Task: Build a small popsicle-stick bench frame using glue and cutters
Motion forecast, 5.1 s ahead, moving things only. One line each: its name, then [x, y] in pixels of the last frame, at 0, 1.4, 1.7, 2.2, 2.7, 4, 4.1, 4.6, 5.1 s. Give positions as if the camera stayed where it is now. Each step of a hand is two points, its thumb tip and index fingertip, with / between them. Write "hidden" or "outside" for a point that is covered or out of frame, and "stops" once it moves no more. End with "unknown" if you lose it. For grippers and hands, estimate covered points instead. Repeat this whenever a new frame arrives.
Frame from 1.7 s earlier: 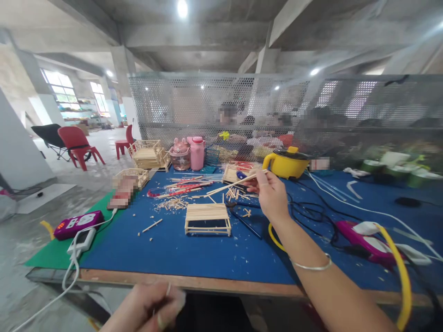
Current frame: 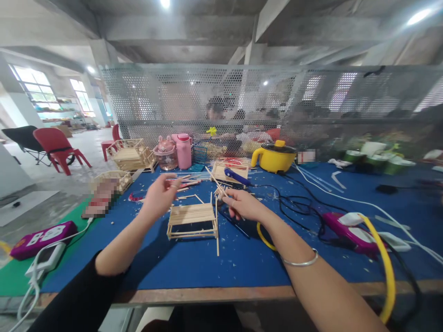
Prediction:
thin wooden stick: [216, 182] [192, 225] [191, 225] [192, 225] [193, 223] [193, 221] [193, 221] [197, 219] [218, 215]
left hand: [183, 182]/[180, 180] [168, 231]/[170, 224] [168, 232]/[169, 223] [168, 232]/[170, 225] [168, 232]/[171, 226] [168, 231]/[172, 229] [168, 231]/[172, 228] [180, 230]/[180, 213] [220, 216]/[216, 223]
right hand: [221, 198]/[219, 203] [219, 224]/[215, 225] [220, 223]/[216, 224] [218, 223]/[214, 224] [216, 221]/[216, 224] [218, 220]/[217, 224] [222, 215]/[221, 219] [220, 217]/[218, 221] [224, 216]/[220, 219]

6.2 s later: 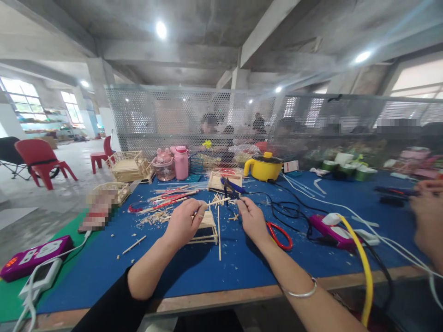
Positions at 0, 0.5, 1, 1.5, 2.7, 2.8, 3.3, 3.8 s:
thin wooden stick: [215, 202] [210, 198] [227, 209] [201, 187] [204, 195] [204, 194] [203, 194] [194, 196]
cutters with dark blue handles: [231, 189] [211, 179] [226, 188] [211, 206] [209, 210] [210, 210] [210, 206] [231, 214]
left hand: [204, 207]/[207, 211] [202, 203]/[203, 215] [215, 210]/[214, 224] [195, 196]/[195, 208] [201, 200]/[192, 219] [200, 200]/[192, 219] [204, 202]/[199, 213] [192, 203]/[200, 198]
right hand: [238, 201]/[235, 204] [223, 207]/[217, 191] [223, 222]/[210, 203] [221, 223]/[205, 198] [218, 222]/[207, 203] [218, 222]/[207, 202] [218, 216]/[211, 199] [236, 223]/[234, 214]

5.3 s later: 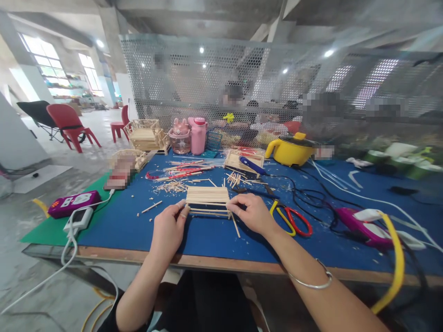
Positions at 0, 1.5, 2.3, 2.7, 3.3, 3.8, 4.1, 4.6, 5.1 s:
thin wooden stick: [208, 205] [208, 202] [214, 203] [216, 202] stops
left hand: [187, 207]/[188, 203] [188, 205]/[188, 206] [206, 215]/[213, 202] [226, 224]/[216, 202] [225, 224]/[218, 202] [221, 223]/[218, 202] stops
right hand: [229, 205]/[229, 210] [229, 204]/[232, 204] [229, 204]/[234, 200] [235, 195]/[239, 195] [242, 204]/[239, 208] [233, 215]/[241, 214] [225, 217]/[239, 214] [233, 217]/[240, 210] [230, 218]/[242, 212]

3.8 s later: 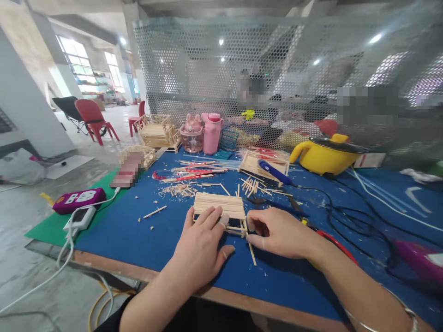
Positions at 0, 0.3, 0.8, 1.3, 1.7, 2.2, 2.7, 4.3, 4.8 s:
thin wooden stick: [228, 216] [230, 216] [228, 216] [229, 216] [228, 216] [225, 215] [228, 216] [201, 187] [200, 183]
blue hot glue gun: [275, 173] [275, 173] [275, 173] [275, 173] [275, 173] [275, 173] [275, 173] [274, 161] [251, 203]
left hand: [232, 246]/[230, 217] [231, 248]/[230, 218] [230, 245]/[230, 218] [230, 243]/[231, 218] [230, 243]/[230, 219] [232, 244]/[231, 218] [220, 222]/[219, 225] [201, 192]/[193, 201] [202, 188]/[195, 201]
right hand: [248, 236]/[258, 236] [238, 237]/[256, 236] [248, 239]/[257, 230] [244, 240]/[260, 233] [247, 242]/[258, 233] [239, 220]/[245, 220] [238, 221]/[246, 220] [273, 168]/[278, 163] [242, 213]/[238, 218]

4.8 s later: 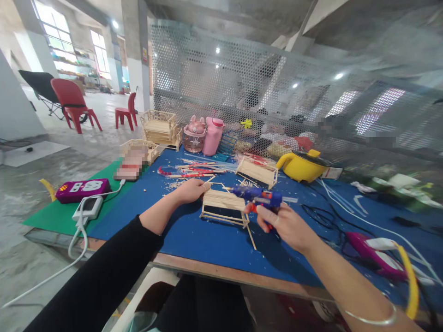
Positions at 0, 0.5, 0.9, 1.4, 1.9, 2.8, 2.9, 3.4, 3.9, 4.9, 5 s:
thin wooden stick: [210, 180] [210, 181] [210, 181] [209, 182] [210, 182] [210, 181] [210, 181] [211, 173] [241, 199] [228, 208] [227, 209]
blue hot glue gun: [262, 197] [235, 208] [234, 208] [234, 209] [281, 213] [283, 216] [288, 205] [262, 167] [273, 174] stops
left hand: [212, 185]/[203, 196] [212, 186]/[203, 196] [212, 186]/[203, 197] [212, 186]/[203, 196] [213, 187]/[203, 196] [213, 187]/[202, 197] [213, 187]/[203, 195] [209, 177]/[211, 179] [225, 201]/[238, 199] [203, 219]/[203, 203] [203, 219]/[202, 203]
right hand: [254, 205]/[247, 211] [233, 216]/[224, 213] [231, 216]/[220, 205] [231, 217]/[220, 205] [279, 220]/[278, 235] [283, 223]/[281, 217] [288, 211]/[289, 201] [259, 169]/[263, 164] [257, 207]/[251, 206] [251, 211]/[251, 217] [250, 211]/[251, 218]

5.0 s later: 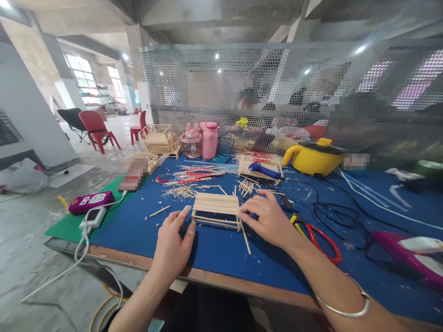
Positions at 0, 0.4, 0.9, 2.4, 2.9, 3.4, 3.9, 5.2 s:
left hand: [191, 222]/[192, 207] [195, 224]/[195, 208] [196, 225]/[194, 210] [196, 221]/[197, 211] [198, 224]/[194, 210] [198, 226]/[199, 216] [220, 229]/[215, 205] [213, 228]/[204, 198]
right hand: [238, 212]/[241, 219] [239, 212]/[241, 217] [249, 218]/[253, 221] [239, 215]/[245, 219] [240, 214]/[243, 217] [234, 222]/[223, 206] [221, 251]/[216, 206] [231, 215]/[227, 199]

